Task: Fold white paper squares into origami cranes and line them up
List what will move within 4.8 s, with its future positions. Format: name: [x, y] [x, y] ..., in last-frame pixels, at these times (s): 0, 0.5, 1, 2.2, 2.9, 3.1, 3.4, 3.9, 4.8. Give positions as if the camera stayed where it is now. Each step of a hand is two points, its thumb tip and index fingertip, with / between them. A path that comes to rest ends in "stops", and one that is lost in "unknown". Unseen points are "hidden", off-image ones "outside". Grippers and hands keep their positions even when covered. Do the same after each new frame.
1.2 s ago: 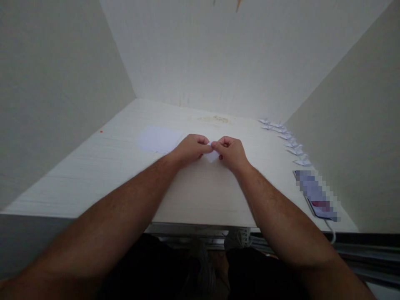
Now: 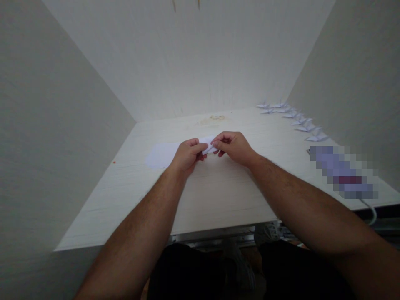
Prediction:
right hand: [210, 144]/[213, 145] [212, 146]/[214, 148] [213, 147]/[215, 148] [207, 148]/[212, 150] [209, 151]/[211, 154] [208, 152]/[211, 154] [208, 152]/[211, 154] [211, 154]/[213, 153] [209, 149]/[212, 151]

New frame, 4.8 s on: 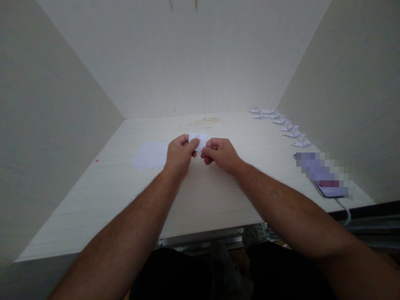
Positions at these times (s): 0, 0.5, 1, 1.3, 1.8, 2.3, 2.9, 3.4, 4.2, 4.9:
partly folded white paper square: [198, 142] [199, 143] [198, 146] [201, 143] [198, 145] [198, 144] [212, 188] [207, 171] [210, 166] [214, 167]
left hand: [200, 140]/[196, 144] [208, 147]/[203, 146] [201, 138]/[198, 142] [207, 145]/[202, 145] [205, 145]/[202, 146] [190, 129]/[199, 143] [197, 145]/[195, 140] stops
right hand: [202, 150]/[205, 153] [203, 147]/[211, 153] [202, 150]/[210, 155] [203, 147]/[212, 153] [202, 151]/[210, 156] [204, 147]/[207, 151] [203, 157]/[206, 158] [203, 165]/[204, 162] [206, 171]/[202, 158] [209, 172]/[210, 162]

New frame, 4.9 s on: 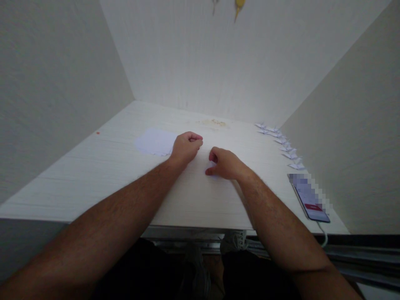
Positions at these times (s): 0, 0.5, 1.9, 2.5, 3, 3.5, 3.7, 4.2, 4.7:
partly folded white paper square: [213, 168] [216, 146] [212, 146] [210, 149] [211, 149] [210, 150] [209, 149] [210, 145] [209, 144]
left hand: [202, 143]/[202, 140] [220, 153]/[212, 151] [210, 144]/[205, 137] [210, 146]/[209, 142] [207, 145]/[207, 142] [207, 144]/[206, 142] [210, 145]/[206, 140] [211, 142]/[208, 137] [211, 140]/[208, 139]
right hand: [208, 172]/[211, 162] [212, 144]/[221, 144] [218, 144]/[218, 144] [212, 145]/[212, 143] [216, 147]/[215, 144] [216, 148]/[214, 147] [211, 146]/[215, 142] stops

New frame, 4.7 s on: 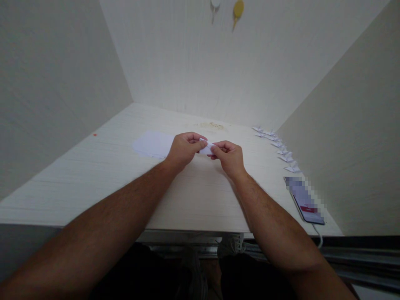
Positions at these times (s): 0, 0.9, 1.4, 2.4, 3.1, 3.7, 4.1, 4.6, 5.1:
partly folded white paper square: [207, 148] [208, 149] [207, 151] [207, 154] [209, 156] stops
left hand: [209, 143]/[207, 142] [209, 145]/[208, 143] [206, 145]/[204, 146] [207, 147]/[205, 148] stops

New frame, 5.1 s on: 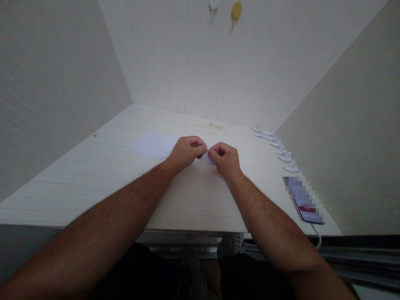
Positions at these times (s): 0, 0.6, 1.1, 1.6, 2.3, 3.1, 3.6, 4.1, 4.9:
partly folded white paper square: [209, 157] [206, 156] [203, 156] [201, 152] [203, 148] [204, 151] stops
left hand: [207, 150]/[205, 151] [208, 147]/[206, 149] [204, 146]/[202, 148] [202, 142]/[200, 145] [203, 146]/[200, 140] [208, 154]/[201, 148] stops
right hand: [209, 151]/[210, 155] [208, 149]/[208, 154] [207, 151]/[208, 157] [208, 151]/[209, 156] [208, 153]/[211, 146] [208, 151]/[209, 152] stops

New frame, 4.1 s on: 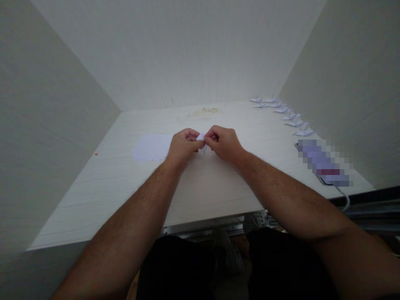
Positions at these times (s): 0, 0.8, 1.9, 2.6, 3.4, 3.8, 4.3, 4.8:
partly folded white paper square: [202, 142] [202, 141] [200, 140] [196, 136] stops
left hand: [206, 143]/[200, 138] [204, 141]/[199, 136] [202, 138]/[197, 136] [200, 135]/[193, 133] [201, 134]/[192, 133] [201, 135]/[193, 133] [206, 137]/[198, 130] [204, 136]/[197, 128]

